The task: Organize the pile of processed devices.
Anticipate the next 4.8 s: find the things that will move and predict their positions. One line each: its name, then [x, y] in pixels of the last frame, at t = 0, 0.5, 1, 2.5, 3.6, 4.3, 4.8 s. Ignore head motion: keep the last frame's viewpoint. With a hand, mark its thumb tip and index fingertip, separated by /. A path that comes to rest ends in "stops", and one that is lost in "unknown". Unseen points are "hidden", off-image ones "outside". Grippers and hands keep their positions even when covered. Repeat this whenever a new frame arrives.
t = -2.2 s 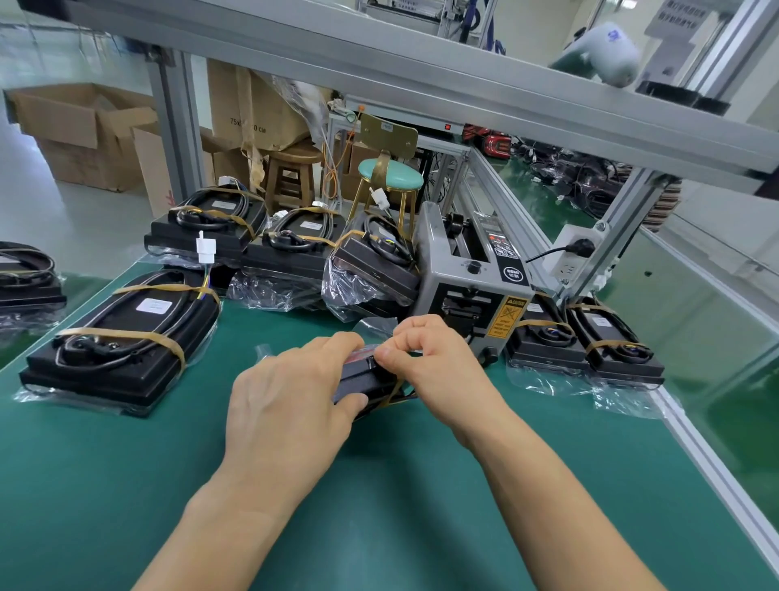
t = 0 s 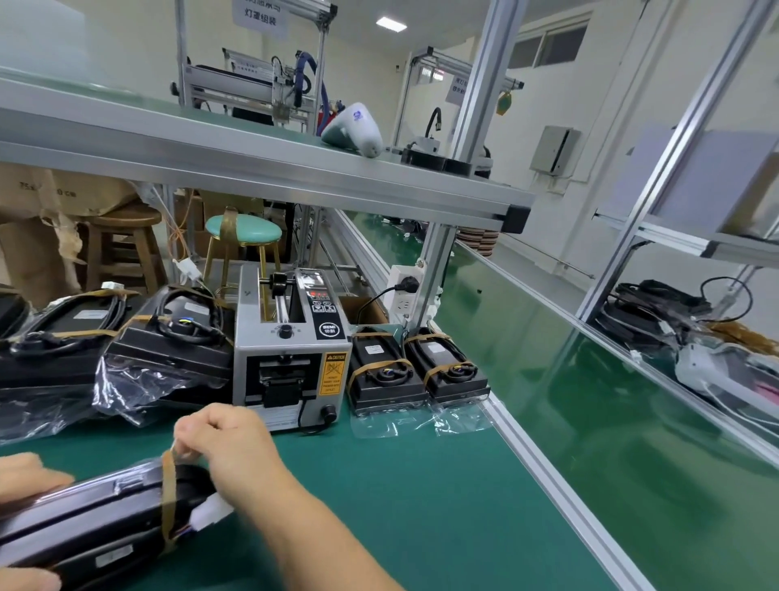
black lamp unit with rubber bands: hidden hidden hidden hidden hidden [140, 531] [91, 485]

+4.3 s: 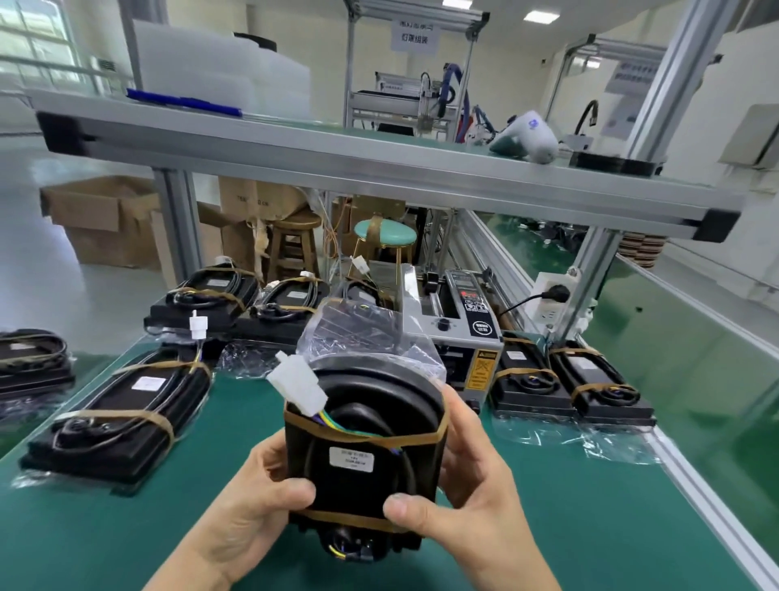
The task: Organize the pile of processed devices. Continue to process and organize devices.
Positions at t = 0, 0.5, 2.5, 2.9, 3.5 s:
black lamp unit with rubber bands: [363, 453] [315, 419] hidden [208, 356] [208, 356]
left hand: [314, 526]/[345, 449] [263, 416]/[304, 431] unknown
right hand: [381, 503]/[417, 380] [358, 390]/[351, 370] [463, 382]/[480, 347] [494, 383]/[546, 361] [504, 390]/[555, 381]

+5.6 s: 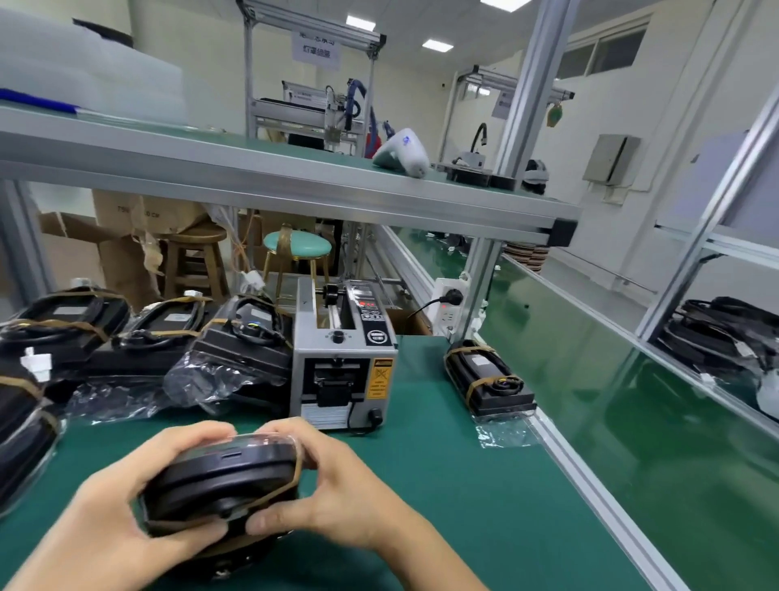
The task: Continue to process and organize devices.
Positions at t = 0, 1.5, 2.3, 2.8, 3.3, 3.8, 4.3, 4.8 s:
black lamp unit with rubber bands: [222, 494] [188, 464] [187, 462] [199, 465] [193, 473] [198, 473] stops
left hand: [227, 550]/[233, 442] [216, 497]/[205, 421] [221, 497]/[202, 421] [224, 494]/[210, 419] [217, 495]/[212, 424] [220, 495]/[217, 423] stops
right hand: [253, 519]/[252, 439] [294, 398]/[282, 413] [340, 373]/[338, 377] [242, 424]/[237, 436] [240, 437]/[232, 451] [245, 441]/[238, 463] [244, 446]/[236, 465] [246, 448]/[239, 471]

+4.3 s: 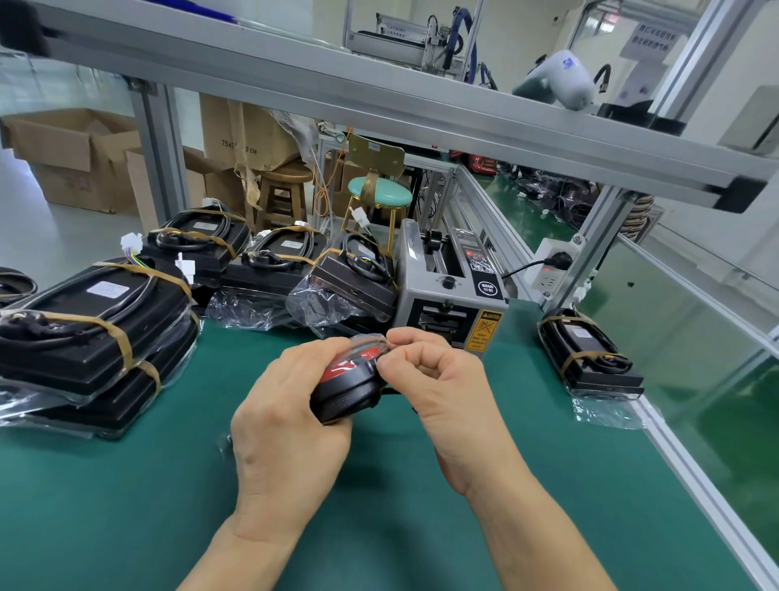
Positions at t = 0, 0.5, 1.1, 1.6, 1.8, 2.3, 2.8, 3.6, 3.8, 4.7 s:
black lamp unit with rubber bands: [346, 381] [349, 386] [341, 379] [346, 381] [346, 383] [349, 385] [353, 388] [306, 404] [307, 383] [320, 423]
left hand: [346, 405]/[355, 340] [347, 406]/[358, 342] [343, 402]/[349, 341] [344, 404]/[355, 341] [346, 402]/[358, 338] [345, 408]/[361, 339] [342, 419]/[365, 346] [339, 454]/[310, 364] [290, 428]/[270, 297] [291, 375]/[298, 380]
right hand: [376, 367]/[377, 382] [377, 370]/[378, 388] [374, 363]/[378, 385] [377, 371]/[386, 396] [376, 371]/[377, 385] [381, 372]/[381, 384] [389, 379]/[399, 348] [342, 441]/[326, 357] [342, 412]/[348, 360] [316, 390]/[317, 384]

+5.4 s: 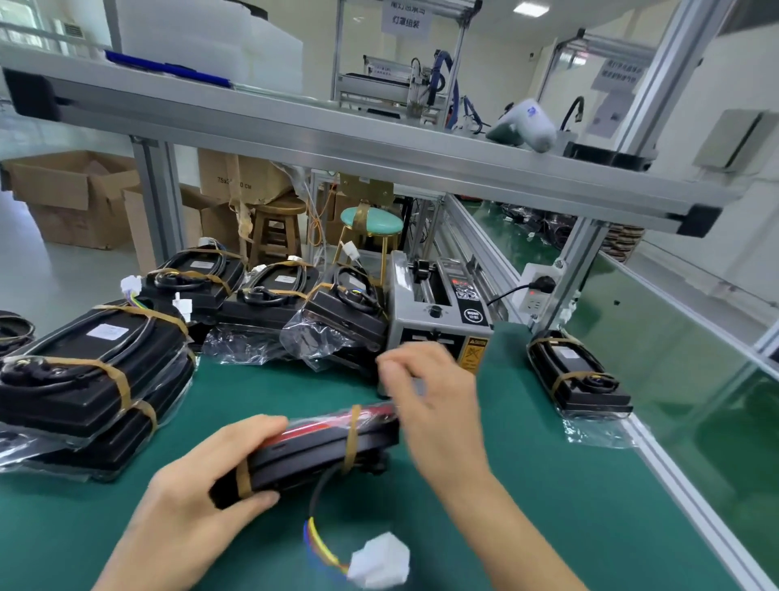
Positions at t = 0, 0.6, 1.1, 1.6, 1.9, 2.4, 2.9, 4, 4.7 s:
black lamp unit with rubber bands: [310, 451] [313, 449] [316, 442] [317, 444] [317, 444] [316, 448] [313, 450] [307, 451] [283, 455]
left hand: [272, 507]/[292, 425] [282, 504]/[289, 434] [289, 529]/[294, 440] [291, 520]/[298, 434] [290, 516]/[294, 429] [305, 520]/[297, 438] [299, 508]/[295, 436] [292, 502]/[292, 434] [249, 520]/[256, 431]
right hand: [385, 365]/[377, 383] [433, 350]/[440, 355] [439, 351]/[451, 363] [436, 349]/[439, 354] [431, 348]/[441, 358] [317, 450]/[312, 466] [296, 454]/[295, 470] [299, 455]/[314, 434] [372, 423]/[363, 378]

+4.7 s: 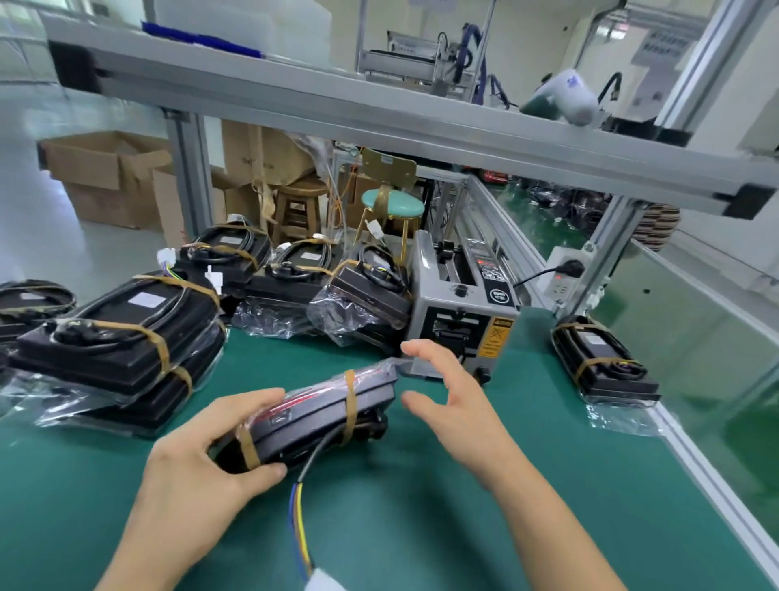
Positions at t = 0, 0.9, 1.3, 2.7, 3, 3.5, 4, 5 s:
black lamp unit with rubber bands: [312, 420] [341, 409] [336, 420] [323, 423] [325, 424] [324, 425] [322, 425] [344, 366]
left hand: [279, 480]/[287, 396] [379, 413]/[410, 345] [376, 422]/[378, 374] [378, 417]/[374, 370] [374, 416]/[369, 380] [377, 414]/[371, 380] [377, 415]/[371, 381] [304, 422]/[310, 312]
right hand: [396, 396]/[389, 352] [367, 367]/[377, 368] [471, 336]/[467, 335] [388, 383]/[388, 401] [390, 387]/[392, 407] [392, 387]/[392, 405] [379, 388]/[398, 368] [357, 399]/[376, 336]

